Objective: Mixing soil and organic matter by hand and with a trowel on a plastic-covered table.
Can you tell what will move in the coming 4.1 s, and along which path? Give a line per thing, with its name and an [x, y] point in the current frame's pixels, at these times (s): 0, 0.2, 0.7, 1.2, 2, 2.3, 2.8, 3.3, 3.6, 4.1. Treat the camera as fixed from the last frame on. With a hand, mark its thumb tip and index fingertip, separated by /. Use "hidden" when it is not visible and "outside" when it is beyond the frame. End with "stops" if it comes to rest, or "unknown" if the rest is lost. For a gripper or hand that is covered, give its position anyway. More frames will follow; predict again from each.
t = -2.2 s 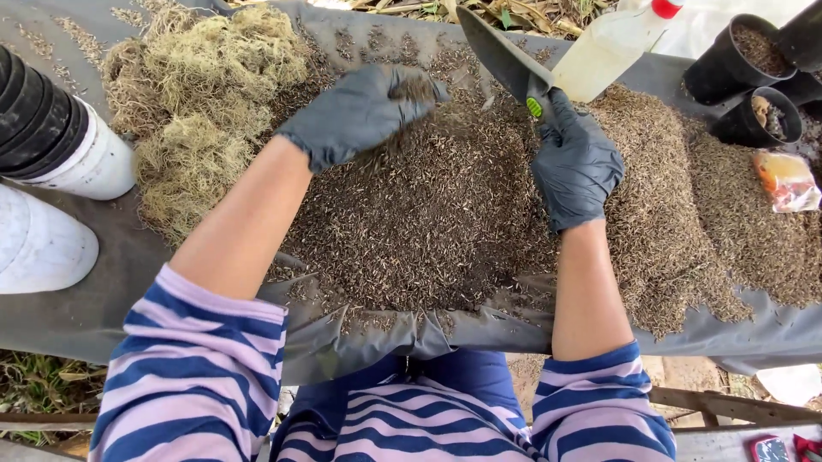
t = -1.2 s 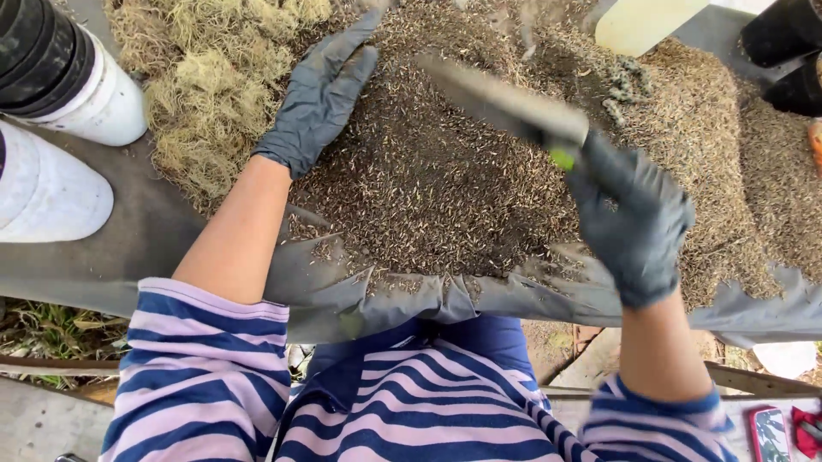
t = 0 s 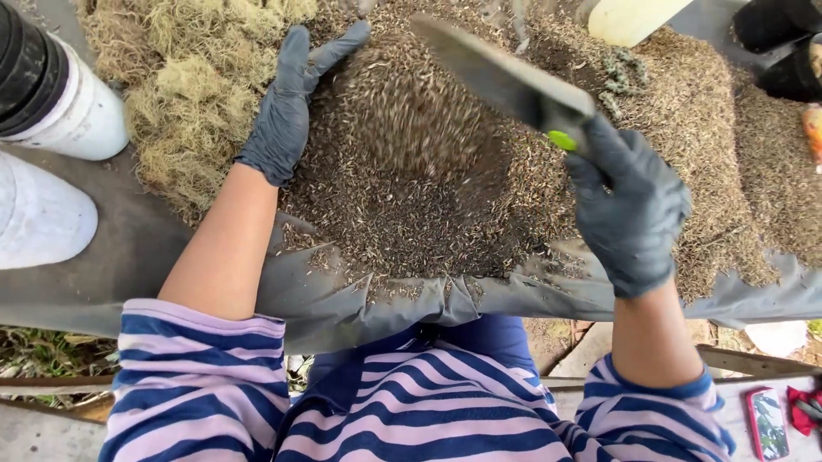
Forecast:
metal trowel with green-tipped handle: [555, 113] [648, 136] [599, 174] [574, 111] [550, 106] [596, 123] [587, 180] [565, 98] [545, 105] [540, 111]
heap of dark soil and husk mix: [417, 154] [429, 138] [431, 135] [441, 136] [432, 144] stops
left hand: [300, 39]/[365, 26] [308, 40]/[367, 25] [307, 33]/[369, 27] [355, 52]/[363, 14] [360, 64]/[356, 27] [355, 65]/[354, 27] [355, 61]/[350, 29] [354, 61]/[354, 29] [359, 60]/[355, 27] [379, 80]/[364, 42]
right hand: [575, 150]/[591, 111] [648, 207]/[651, 181] [589, 238]/[616, 199] [568, 192]/[602, 145] [531, 167]/[561, 124] [589, 192]/[618, 149] [564, 239]/[599, 204] [560, 183]/[586, 131] [561, 163]/[555, 115] [562, 26]/[566, 30]

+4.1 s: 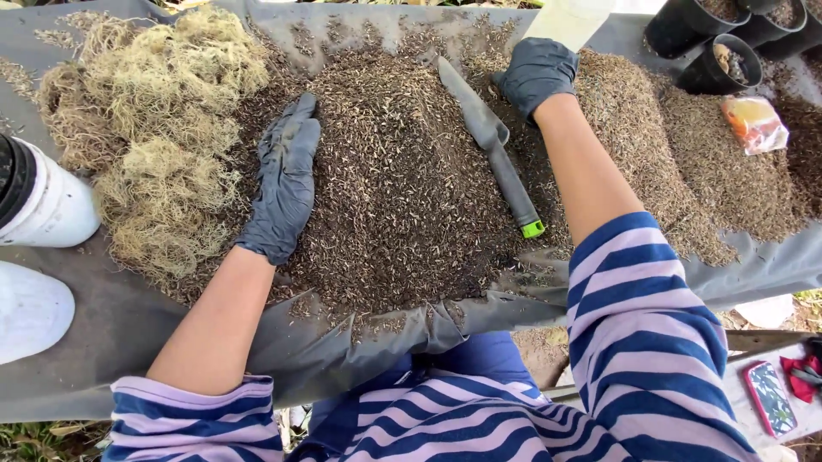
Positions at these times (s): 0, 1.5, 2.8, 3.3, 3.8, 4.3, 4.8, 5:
metal trowel with green-tipped handle: [491, 139] [491, 139] [472, 122] [489, 87] stops
heap of dark soil and husk mix: [396, 186] [396, 186] [402, 202] [408, 198] [419, 196] [399, 184] [398, 194] [399, 185]
left hand: [337, 137]/[319, 105] [317, 129]/[312, 97] [378, 127]/[329, 80] [443, 134]/[445, 79] [449, 67]/[412, 93] [358, 237]/[294, 169] [391, 171]/[359, 88] [348, 118]/[323, 62]
right hand: [496, 65]/[501, 67] [516, 111]/[506, 96] [471, 176]/[467, 139] [491, 122]/[506, 111] [498, 121]/[498, 105] [497, 113]/[499, 102] [490, 113]/[493, 107] [492, 115]/[496, 109]

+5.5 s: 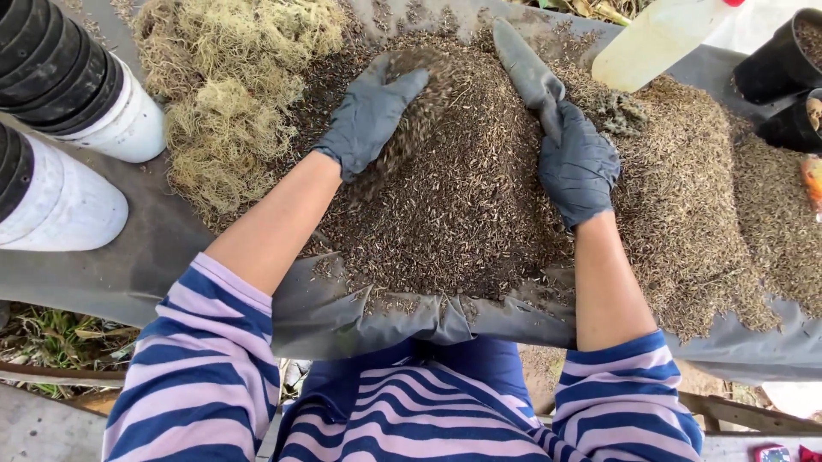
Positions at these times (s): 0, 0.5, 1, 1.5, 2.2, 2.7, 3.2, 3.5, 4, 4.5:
metal trowel with green-tipped handle: [543, 95] [548, 91] [548, 90] [560, 83] [562, 83] [549, 51] [518, 67] [521, 37] [471, 35] [464, 46]
left hand: [426, 74]/[397, 54] [487, 153]/[517, 118] [452, 122]/[452, 108] outside/[436, 19] [481, 68]/[450, 33] [375, 85]/[366, 55] [358, 62]/[355, 49] [324, 40]/[365, 50] [303, 36]/[324, 42] [355, 61]/[352, 49]
right hand: [545, 117]/[551, 117] [551, 106]/[550, 113] [554, 116]/[551, 116] [562, 106]/[560, 114] [566, 101]/[566, 110] [560, 80]/[566, 76] [529, 92]/[522, 84] [532, 74]/[540, 61] [480, 50]/[483, 39] [492, 70]/[488, 53]

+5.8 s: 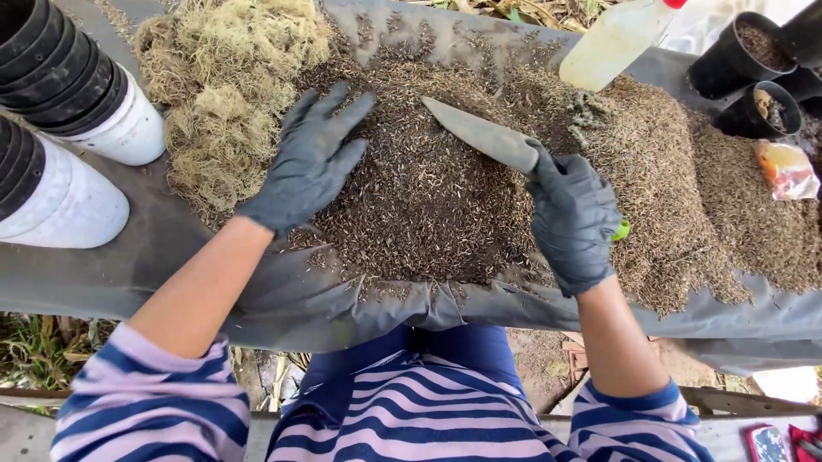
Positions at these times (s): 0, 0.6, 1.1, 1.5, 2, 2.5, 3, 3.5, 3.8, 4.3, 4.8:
metal trowel with green-tipped handle: [516, 153] [502, 208] [508, 264] [430, 229] [547, 233] [521, 181] [583, 181] [542, 152] [558, 98] [525, 110] [515, 149]
heap of dark soil and husk mix: [417, 173] [417, 168] [432, 173] [422, 162] [417, 172] [425, 178] [434, 172] [432, 171] [426, 173] stops
left hand: [368, 145]/[374, 97] [379, 187]/[369, 129] [369, 90]/[385, 61] [285, 52]/[351, 51] [348, 75]/[370, 69] [362, 83]/[389, 74] [378, 95]/[379, 77] [372, 97]/[355, 71] [362, 95]/[348, 66] [400, 106]/[399, 69] [430, 145]/[415, 97]
right hand: [534, 175]/[542, 147] [520, 228]/[519, 209] [524, 273]/[526, 255] [454, 254]/[448, 225] [554, 246]/[562, 238] [528, 180]/[542, 176] [583, 223]/[588, 196] [530, 183]/[541, 171] [556, 129]/[568, 120] [532, 144]/[539, 124] [549, 175]/[538, 142]

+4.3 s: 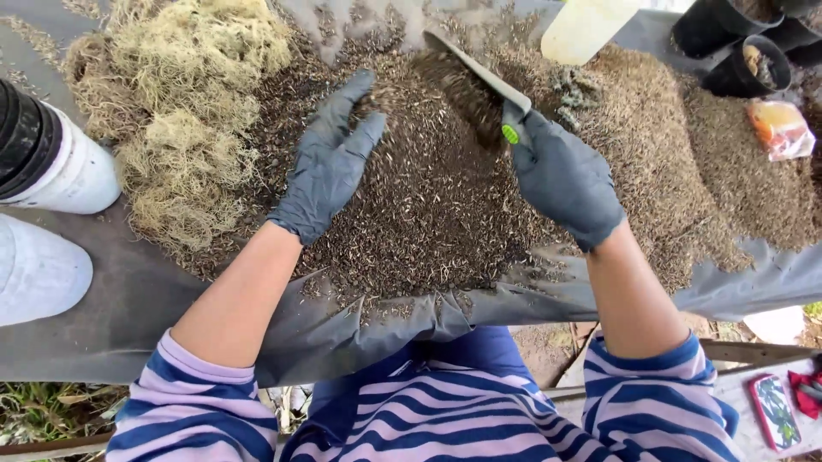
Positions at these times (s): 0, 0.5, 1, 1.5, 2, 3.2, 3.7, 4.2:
metal trowel with green-tipped handle: [511, 100] [506, 144] [572, 196] [518, 97] [526, 99] [517, 107] [519, 116] [513, 118]
small black plastic pot: hidden hidden hidden hidden hidden hidden [28, 143] [253, 198]
left hand: [377, 114]/[369, 71] [414, 150]/[391, 98] [375, 162]/[372, 118] [406, 172]/[375, 98] [348, 128]/[325, 83] unknown
right hand: [523, 137]/[526, 113] [544, 168]/[530, 135] [585, 209]/[580, 186] [521, 123]/[522, 92] [542, 116]/[539, 98] [521, 116]/[534, 114] [529, 124]/[538, 119] [525, 130]/[534, 123]

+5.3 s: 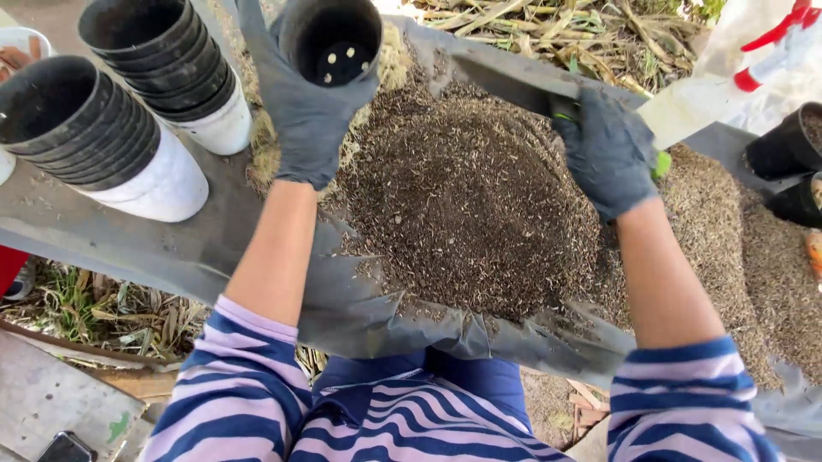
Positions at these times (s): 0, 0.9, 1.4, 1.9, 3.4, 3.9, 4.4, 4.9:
metal trowel with green-tipped handle: [555, 100] [510, 63] [487, 96] [447, 79] [535, 125] [438, 235] [580, 228] [554, 247]
small black plastic pot: [330, 42] [300, 64] [296, 65] [288, 62] [311, 69] [330, 70] [392, 108] [399, 129]
heap of dark soil and husk mix: [473, 199] [466, 206] [471, 220] [462, 212] [477, 200] [476, 186] [481, 197] [486, 197]
left hand: [381, 61]/outside [351, 85]/[226, 33] [348, 82]/[232, 33] [341, 77]/[248, 37] [357, 87]/[243, 37] [376, 90]/[267, 32] [431, 140]/[344, 40] [432, 168]/[387, 92]
right hand: [558, 103]/[565, 116] [512, 68]/[499, 61] [493, 117]/[490, 92] [444, 73]/[441, 92] [546, 125]/[531, 110] [458, 239]/[465, 214] [574, 246]/[601, 236] [564, 243]/[568, 247]

